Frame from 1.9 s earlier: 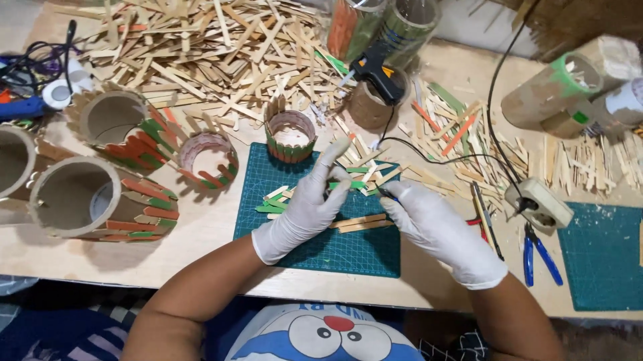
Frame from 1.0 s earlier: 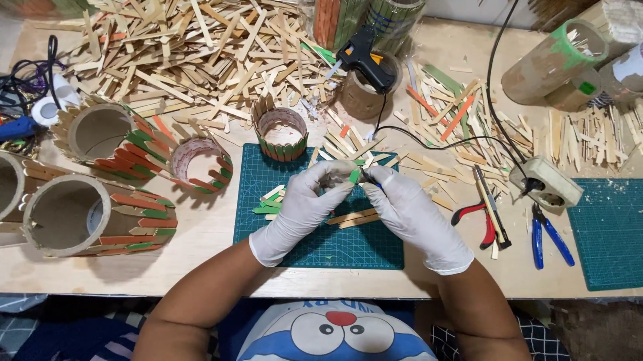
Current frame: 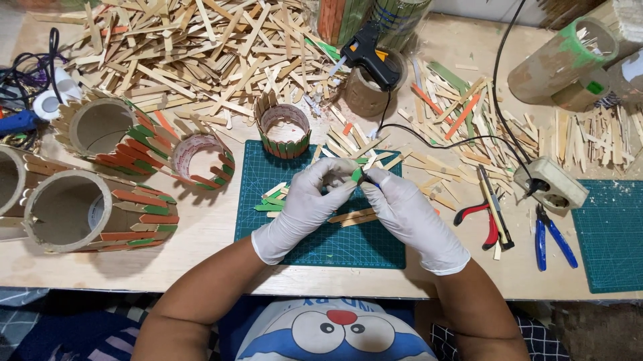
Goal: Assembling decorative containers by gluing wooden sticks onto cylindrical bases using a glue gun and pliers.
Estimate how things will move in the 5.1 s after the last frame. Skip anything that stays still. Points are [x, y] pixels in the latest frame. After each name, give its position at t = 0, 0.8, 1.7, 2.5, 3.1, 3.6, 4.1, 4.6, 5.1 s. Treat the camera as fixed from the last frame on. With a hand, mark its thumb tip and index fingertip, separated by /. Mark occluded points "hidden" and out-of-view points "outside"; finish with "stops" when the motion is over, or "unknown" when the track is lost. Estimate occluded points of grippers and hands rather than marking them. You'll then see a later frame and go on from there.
left hand: [358, 182]/[355, 167] [358, 183]/[354, 170] [357, 182]/[352, 169] [352, 170]/[335, 159] [353, 171]/[334, 155] [353, 172]/[339, 156] stops
right hand: [361, 176]/[358, 172] [362, 180]/[358, 170] [361, 181]/[357, 180] [359, 176]/[355, 173] [373, 167]/[366, 173] [375, 170]/[365, 179] [377, 168]/[370, 175] [376, 170]/[369, 170] [374, 174]/[368, 172]

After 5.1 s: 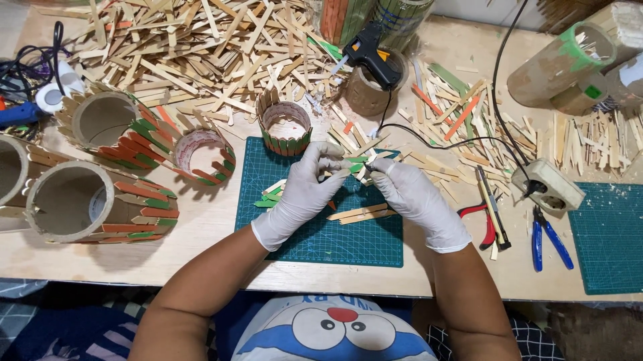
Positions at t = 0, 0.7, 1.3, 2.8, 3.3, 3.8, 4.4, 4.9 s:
blue-handled cutting pliers: [369, 170] [369, 171] [368, 172] [434, 262] [427, 263] [408, 262] [400, 257] [405, 247]
left hand: [350, 171]/[342, 155] [350, 171]/[343, 155] [351, 174]/[343, 154] [356, 196]/[364, 184] [351, 162]/[354, 151] [342, 170]/[348, 157] [340, 168]/[343, 161] [342, 175]/[348, 165]
right hand: [373, 173]/[367, 170] [374, 174]/[366, 170] [370, 173]/[369, 178] [436, 273]/[409, 245] [432, 278]/[399, 251] [404, 288]/[388, 251] [377, 276]/[383, 242] [393, 252]/[398, 230]

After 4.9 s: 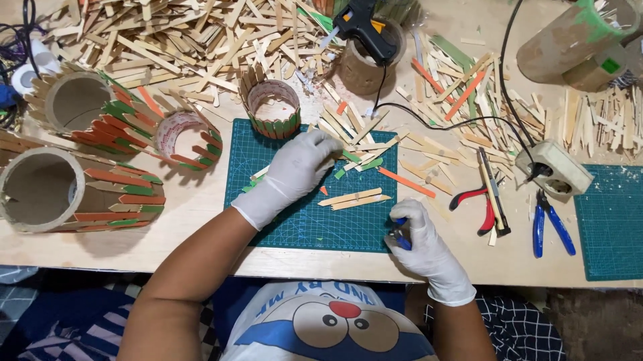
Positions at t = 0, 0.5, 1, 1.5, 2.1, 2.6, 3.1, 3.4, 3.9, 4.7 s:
blue-handled cutting pliers: [399, 234] [388, 235] [372, 234] [327, 262] [322, 266] [323, 268] [327, 270] stops
half-green pointed wooden stick: [348, 155] [353, 156] [358, 156] [363, 156] [361, 157] [358, 157] [348, 153] stops
left hand: [333, 160]/[339, 148] [340, 166]/[349, 155] [338, 170]/[354, 153] [340, 168]/[357, 150] [339, 167]/[355, 150] [339, 168]/[352, 151] [331, 151]/[345, 143] [327, 153]/[344, 141] [329, 151]/[345, 140] [317, 145]/[336, 134]
right hand: [387, 239]/[392, 216] [381, 240]/[379, 216] [371, 236]/[371, 213] [331, 255]/[331, 241] [336, 263]/[323, 246] [331, 260]/[320, 247] [327, 262]/[317, 247] [327, 264]/[324, 250] [328, 269]/[326, 250] [331, 263]/[325, 253]

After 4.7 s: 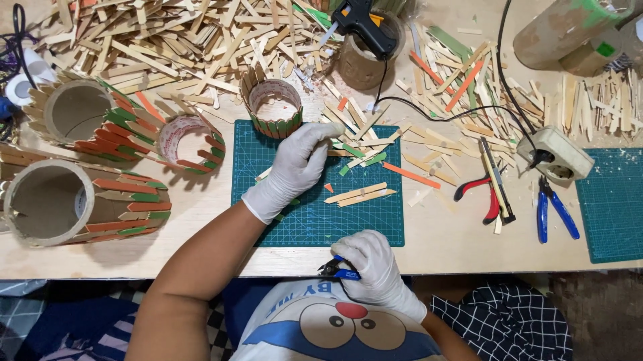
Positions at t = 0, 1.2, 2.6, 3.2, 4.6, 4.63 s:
left hand: [321, 143]/[339, 130] [333, 143]/[340, 119] [344, 161]/[354, 149] [336, 154]/[347, 145] [218, 167]/[234, 156] [219, 168]/[235, 155]
right hand: [340, 258]/[334, 249] [343, 259]/[334, 248] [348, 262]/[334, 248] [338, 262]/[333, 252] [352, 268]/[338, 252] [352, 268]/[339, 252]

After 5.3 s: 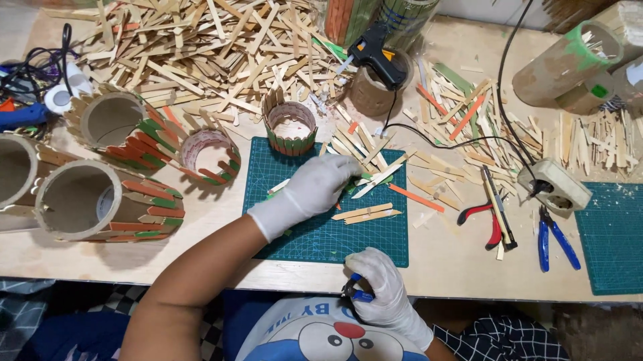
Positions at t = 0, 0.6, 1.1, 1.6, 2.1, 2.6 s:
blue-handled cutting pliers: [356, 291] [354, 276] [358, 275] [419, 266] [379, 216] [420, 172]
left hand: [345, 179]/[362, 171] [317, 241]/[330, 216] [309, 243]/[326, 230] [316, 212]/[330, 193] [294, 204]/[312, 187] [271, 206]/[297, 186]
right hand: [356, 283]/[349, 264] [334, 280]/[354, 253] [345, 272]/[359, 251] [404, 265]/[400, 247] [365, 222]/[362, 191] [398, 173]/[419, 141]

